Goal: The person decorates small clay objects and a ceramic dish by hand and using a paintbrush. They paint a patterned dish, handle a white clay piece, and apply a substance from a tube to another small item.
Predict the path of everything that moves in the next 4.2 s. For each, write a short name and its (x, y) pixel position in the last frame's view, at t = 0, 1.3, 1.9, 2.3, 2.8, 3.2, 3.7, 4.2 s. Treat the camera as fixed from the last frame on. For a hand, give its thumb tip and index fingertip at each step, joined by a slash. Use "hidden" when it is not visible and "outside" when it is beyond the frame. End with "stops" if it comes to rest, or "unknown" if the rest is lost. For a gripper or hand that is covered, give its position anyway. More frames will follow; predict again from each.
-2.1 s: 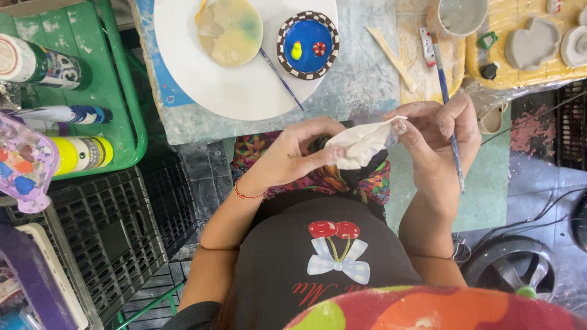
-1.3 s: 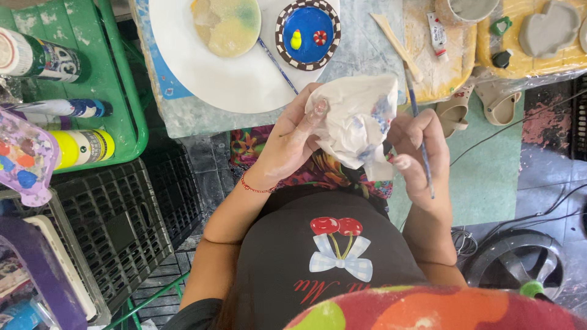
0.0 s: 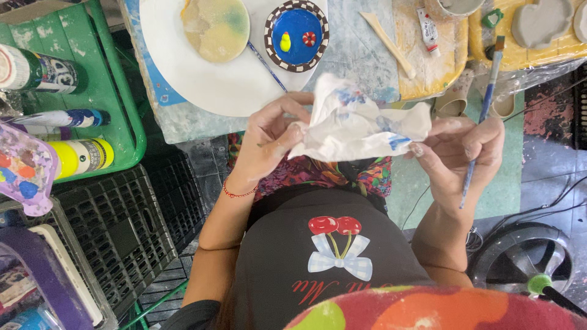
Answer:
paint-stained white tissue: (356, 126) (372, 147) (363, 141) (349, 132) (350, 135) (350, 138) (354, 138) (361, 141)
blue-handled flat paintbrush: (482, 119) (473, 119) (502, 129) (396, 157) (405, 185) (440, 142) (438, 151) (451, 179)
left hand: (301, 131)/(304, 124) (300, 150)/(310, 160) (322, 155)/(321, 114) (341, 153)/(334, 100) (344, 148)/(345, 104) (348, 150)/(355, 113) (351, 149)/(352, 98) (350, 152)/(354, 124)
right hand: (418, 144)/(465, 146) (457, 153)/(472, 145) (410, 136)/(465, 144) (342, 154)/(371, 174) (359, 173)/(362, 177) (370, 145)/(392, 144) (404, 177)/(410, 179) (453, 189)/(442, 168)

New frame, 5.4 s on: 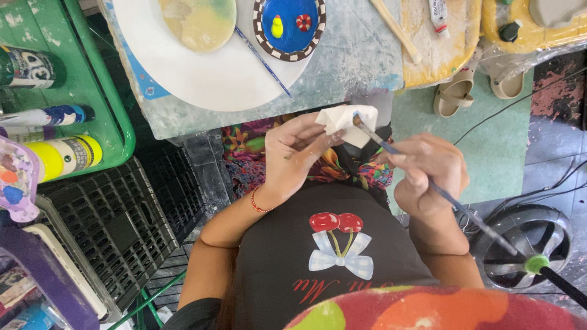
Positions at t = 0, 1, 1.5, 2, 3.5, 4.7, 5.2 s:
paint-stained white tissue: (349, 123) (319, 109) (342, 100) (317, 15) hidden hidden hidden
blue-handled flat paintbrush: (431, 183) outside hidden hidden hidden hidden hidden
small translucent white bottle: hidden hidden hidden hidden hidden (279, 106) (354, 135)
black bottle cap: hidden hidden hidden hidden hidden (289, 87) (326, 86)
left hand: (329, 136)/(333, 118) (308, 120)/(304, 96) (330, 108)/(324, 77) (300, 30)/(286, 2) (183, 64)/(176, 62) (295, 122)/(274, 84) (360, 152)/(360, 132)
right hand: (416, 173)/(410, 157) outside unknown

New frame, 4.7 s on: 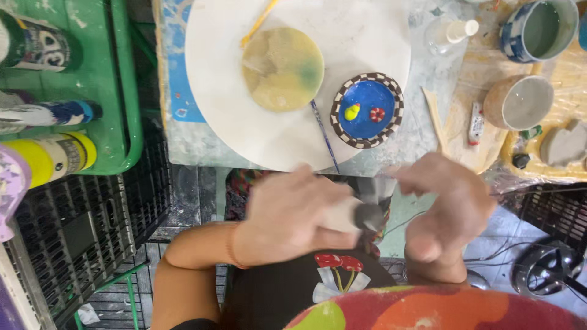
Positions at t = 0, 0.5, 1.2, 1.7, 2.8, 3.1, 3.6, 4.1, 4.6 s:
paint-stained white tissue: hidden hidden hidden hidden hidden hidden (373, 213) (360, 202) (349, 214)
small translucent white bottle: (341, 215) (394, 247) (399, 216) (400, 209) (421, 220) (419, 215) (421, 213) (421, 221) (412, 213)
black bottle cap: (369, 217) (397, 215) (430, 213) (431, 208) (418, 133) stops
left hand: (353, 237)/(342, 192) (401, 273)/(399, 243) (403, 241)/(407, 205) (408, 235)/(413, 196) (420, 244)/(436, 201) (423, 237)/(433, 193) (416, 238)/(428, 204) (397, 219)/(403, 206) (394, 227)/(400, 207)
right hand: (417, 229)/(411, 170) (405, 244)/(426, 232) (421, 228)/(432, 208) (420, 231)/(432, 196) (417, 233)/(433, 194) (397, 214)/(428, 191) (403, 213)/(433, 189) (406, 226)/(422, 197) (389, 205)/(429, 194)

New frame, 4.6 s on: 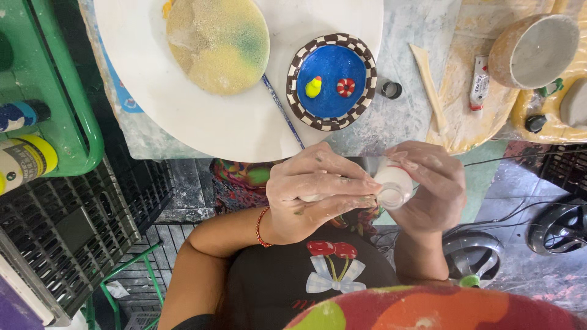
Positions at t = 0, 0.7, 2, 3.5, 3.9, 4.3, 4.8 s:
paint-stained white tissue: (313, 197) (333, 195) (273, 215) (322, 210) (372, 171) hidden hidden
small translucent white bottle: (393, 185) (388, 175) (381, 128) (381, 128) (381, 128) (388, 128) (391, 133)
black bottle cap: (392, 90) (392, 90) (392, 90) (419, 143) (400, 150) (408, 140) (406, 141)
left hand: (367, 207)/(369, 185) (368, 190)/(368, 175) (321, 218)/(310, 206) (345, 213)/(351, 210) (386, 175)/(368, 133) (387, 144)/(383, 108) (378, 143)/(385, 111)
right hand: (368, 178)/(410, 162) (361, 169)/(402, 160) (420, 108)/(426, 91) (419, 147)/(432, 119) (400, 164)/(405, 143) (405, 149)/(408, 130) (389, 142)/(426, 136)

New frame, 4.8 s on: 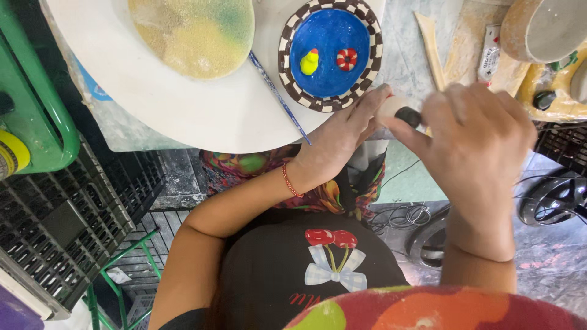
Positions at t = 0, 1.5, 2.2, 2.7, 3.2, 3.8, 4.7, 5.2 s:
paint-stained white tissue: hidden hidden hidden (169, 95) (58, 86) (223, 108) (363, 134) (388, 144)
small translucent white bottle: (392, 109) hidden (435, 168) outside outside hidden hidden hidden
black bottle cap: (408, 117) hidden (500, 176) outside outside hidden hidden hidden
left hand: (378, 120)/(386, 85) (401, 162)/(409, 139) (407, 187)/(432, 135) (171, 108)/(128, 53) (71, 86)/outside (186, 128)/(191, 72) (341, 144)/(353, 113) (369, 185)/(386, 116)
right hand: (390, 119)/(431, 110) (409, 147)/(433, 135) (466, 138)/(493, 147) outside outside (264, 103)/(269, 88) (388, 128)/(395, 121) (411, 132)/(413, 129)

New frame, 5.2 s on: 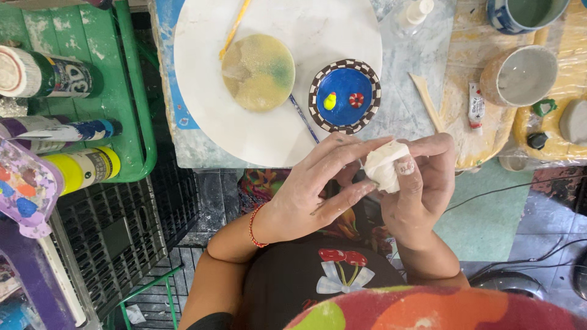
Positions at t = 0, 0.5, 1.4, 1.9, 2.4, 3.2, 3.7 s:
paint-stained white tissue: (386, 165) (392, 185) (469, 194) (506, 156) hidden hidden hidden
blue dish with checkered rim: (345, 96) (345, 96) (345, 96) (345, 96) (345, 96) (354, 98) (409, 112)
left hand: (370, 192)/(382, 140) (377, 186)/(385, 169) (469, 198)/(486, 176) (484, 194)/(496, 162) (343, 148)/(337, 100) (312, 132)/(303, 94) (347, 145)/(345, 115)
right hand: (406, 159)/(408, 159) (410, 177)/(414, 174) (477, 193)/(478, 186) (536, 153)/(551, 157) outside (336, 130)/(397, 67) (385, 137)/(475, 85)

